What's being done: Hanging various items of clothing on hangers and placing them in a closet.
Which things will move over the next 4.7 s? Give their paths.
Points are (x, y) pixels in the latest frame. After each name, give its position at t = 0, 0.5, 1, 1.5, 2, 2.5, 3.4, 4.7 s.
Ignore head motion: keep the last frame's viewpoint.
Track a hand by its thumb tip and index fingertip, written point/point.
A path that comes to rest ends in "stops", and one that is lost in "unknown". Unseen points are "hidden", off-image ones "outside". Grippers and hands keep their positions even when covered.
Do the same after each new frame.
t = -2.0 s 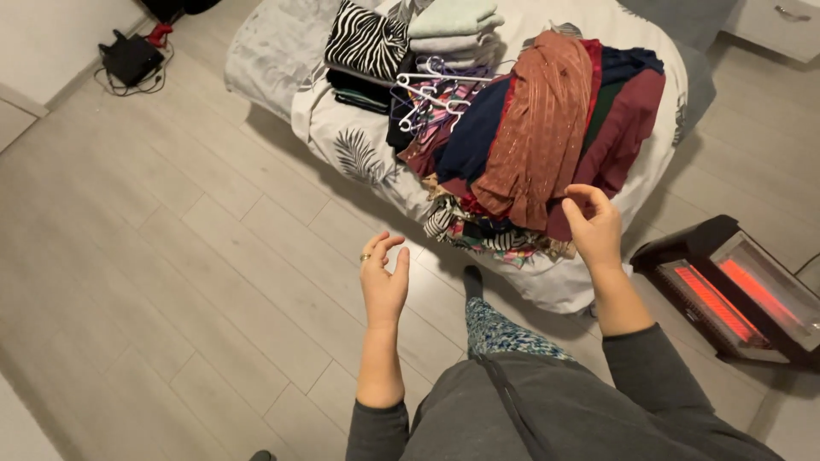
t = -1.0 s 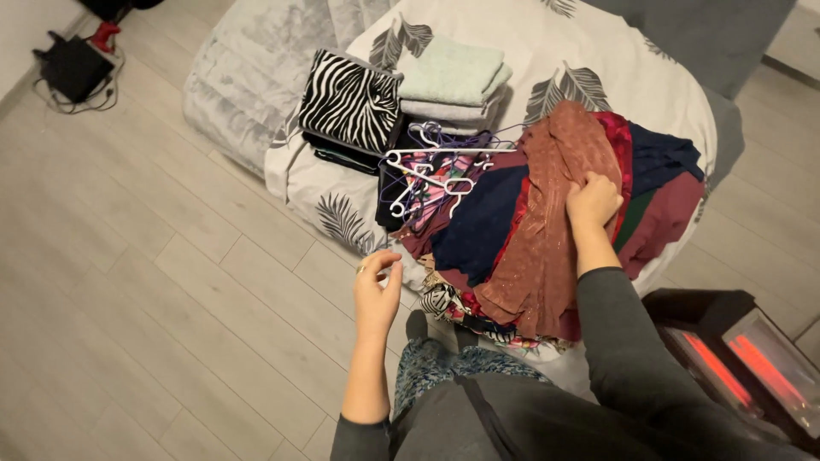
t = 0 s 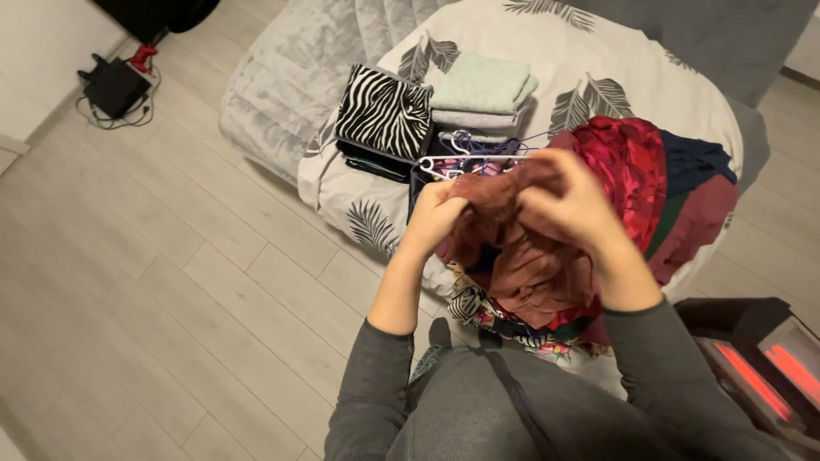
rust-colored blouse: (519, 250) (479, 232) (451, 230) (429, 231) (397, 268) (383, 258) (397, 253) (391, 272)
white plastic hanger: (461, 163) (461, 163) (461, 163) (461, 163) (461, 163) (474, 175) (438, 217) (455, 143)
left hand: (467, 198)/(475, 198) (433, 239)/(437, 223) (371, 215)/(364, 213) (301, 228)/(315, 225) (341, 241)/(346, 242) (350, 240)/(355, 242) (378, 206)/(357, 194) (332, 190)/(327, 171)
right hand: (521, 196)/(527, 151) (513, 149)/(504, 148) (513, 141)/(507, 149) (477, 178)/(461, 180) (489, 187)/(487, 185) (472, 205)/(472, 192) (440, 198)/(428, 211) (472, 149)/(473, 134)

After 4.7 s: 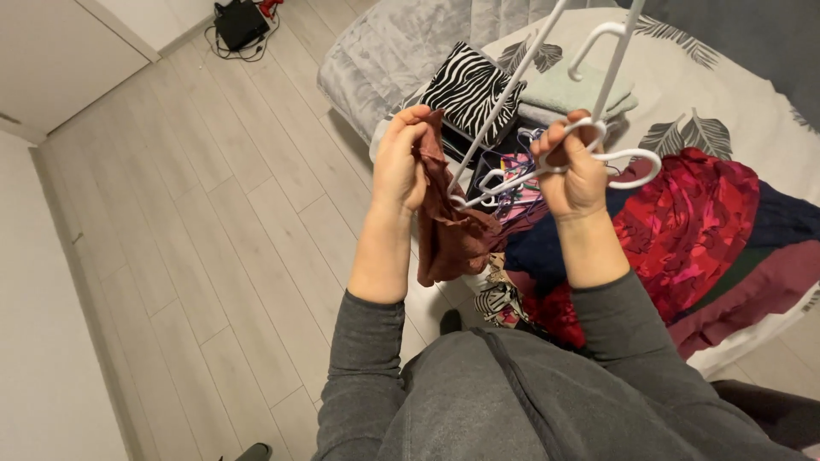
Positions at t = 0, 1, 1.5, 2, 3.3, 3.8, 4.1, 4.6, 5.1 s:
rust-colored blouse: (448, 228) (449, 233) (462, 233) (447, 231) (484, 186) (461, 202) (435, 218) (433, 213) (389, 201)
white plastic hanger: (553, 115) (447, 193) (449, 213) (447, 200) (403, 151) (377, 135) (411, 148) (375, 147) (313, 139)
left hand: (426, 128)/(426, 109) (347, 129)/(347, 129) (376, 160)/(374, 144) (454, 165)/(448, 136) (348, 186)/(335, 199) (345, 181)/(335, 197) (372, 184)/(361, 195) (358, 183)/(352, 206) (298, 182)/(298, 203)
right hand: (568, 127)/(574, 112) (490, 191)/(477, 194) (495, 193)/(489, 200) (471, 190)/(462, 181) (638, 108)/(630, 102) (581, 124)/(581, 100) (503, 136)/(508, 126) (487, 127)/(486, 124) (454, 84)/(442, 57)

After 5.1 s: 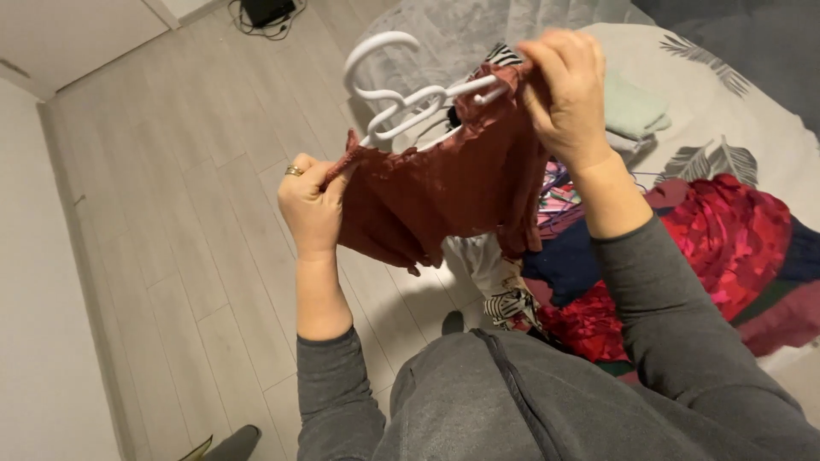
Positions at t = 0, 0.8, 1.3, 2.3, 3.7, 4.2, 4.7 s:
rust-colored blouse: (442, 190) (386, 212) (371, 271) (365, 412) outside outside outside
white plastic hanger: (413, 113) (330, 180) (339, 251) outside outside outside outside
left hand: (350, 161)/(345, 182) (303, 231)/(279, 268) (317, 302)/(296, 331) outside outside outside outside
right hand: (527, 76)/(521, 47) (424, 125)/(407, 123) (390, 190)/(389, 187) (312, 450)/(316, 441) outside outside outside

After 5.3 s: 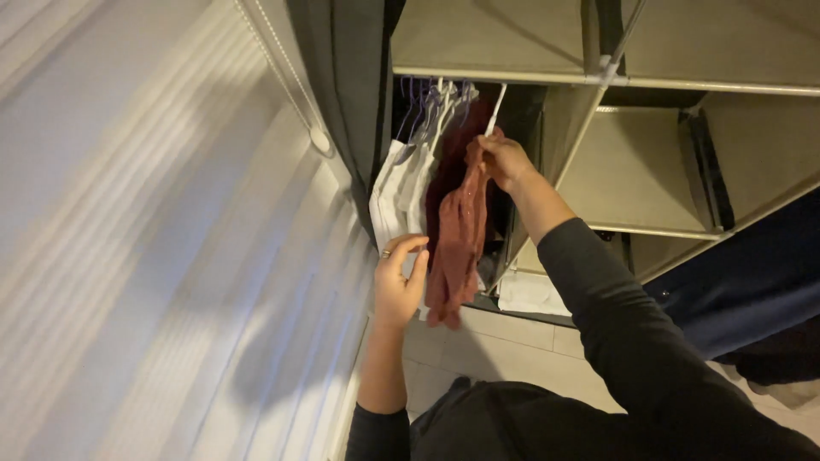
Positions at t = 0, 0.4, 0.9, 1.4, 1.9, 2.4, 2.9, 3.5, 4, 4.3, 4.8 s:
rust-colored blouse: (459, 237) (466, 221) (470, 231) (470, 202) (470, 202) (470, 202) hidden hidden hidden hidden hidden
left hand: (423, 250)/(427, 240) (422, 227)/(425, 217) (427, 211)/(433, 201) (548, 245)/(555, 239) (775, 416)/(790, 418) outside outside outside unknown
right hand: (473, 135)/(476, 138) (454, 158)/(459, 156) (471, 156)/(480, 152) (656, 289)/(641, 285) outside outside outside outside outside unknown

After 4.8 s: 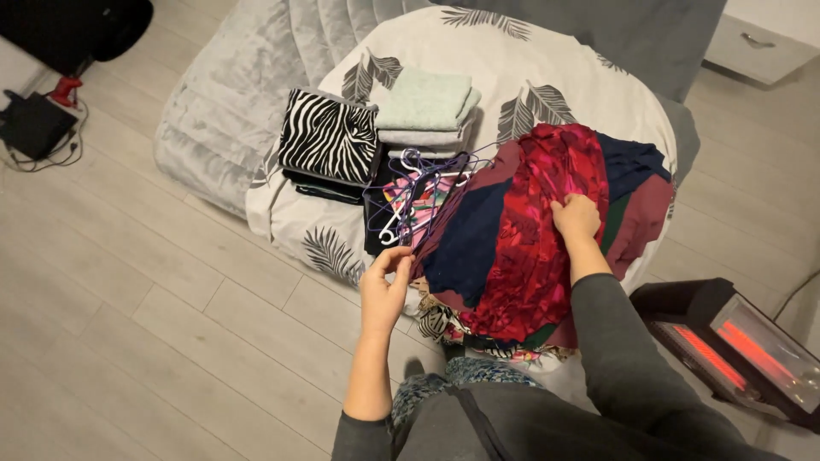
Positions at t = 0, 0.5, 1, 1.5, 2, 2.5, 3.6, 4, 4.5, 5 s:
red patterned top: (538, 230) (511, 226) (411, 246) (361, 292) (332, 300) (334, 309) (281, 309) (320, 294) (340, 288) (336, 280)
purple wire hanger: (425, 195) (425, 195) (425, 195) (425, 195) (425, 195) (425, 195) (425, 195) (425, 195) (425, 206) (428, 214)
left hand: (406, 258)/(411, 249) (428, 182)/(441, 207) (398, 256)/(392, 207) (349, 286)/(344, 270) (304, 311)/(292, 281) (309, 303)/(278, 264) (151, 335)/(146, 310) (245, 292)/(255, 293) (291, 276)/(296, 275) (296, 270)/(298, 271)
right hand: (551, 202)/(563, 203) (448, 255)/(448, 248) (454, 204)/(459, 177) (357, 281)/(353, 276) (306, 244)/(311, 244) (320, 238)/(309, 239) (343, 248)/(334, 240) (364, 245)/(357, 230) (431, 198)/(423, 189) (428, 198)/(427, 192)

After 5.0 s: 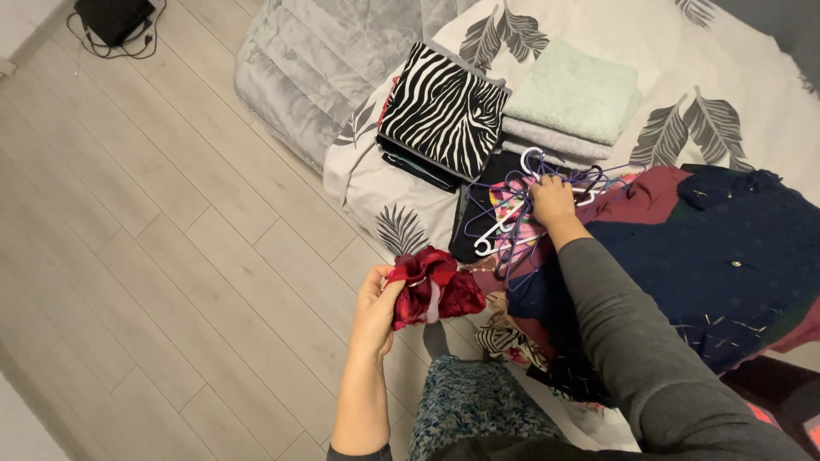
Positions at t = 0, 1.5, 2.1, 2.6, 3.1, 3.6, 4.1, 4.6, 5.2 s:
red patterned top: (433, 288) (432, 331) (429, 347) (451, 398) (426, 420) (396, 386) (361, 395) (264, 425) outside
purple wire hanger: (528, 218) (532, 244) (494, 278) (473, 347) (429, 390) (400, 306) (254, 368) (92, 426) (103, 456)
left hand: (403, 277)/(402, 277) (390, 254)/(396, 247) (305, 290)/(302, 287) (382, 331)/(376, 315) (353, 362)/(331, 371) (317, 378)/(298, 388) (227, 375)/(230, 389) outside outside
right hand: (533, 200)/(533, 192) (588, 187)/(560, 199) (496, 245)/(487, 251) (439, 305)/(431, 297) (435, 357)/(424, 331) (508, 232)/(494, 223) (452, 301)/(452, 281) (383, 241)/(370, 231) (230, 317)/(239, 306)

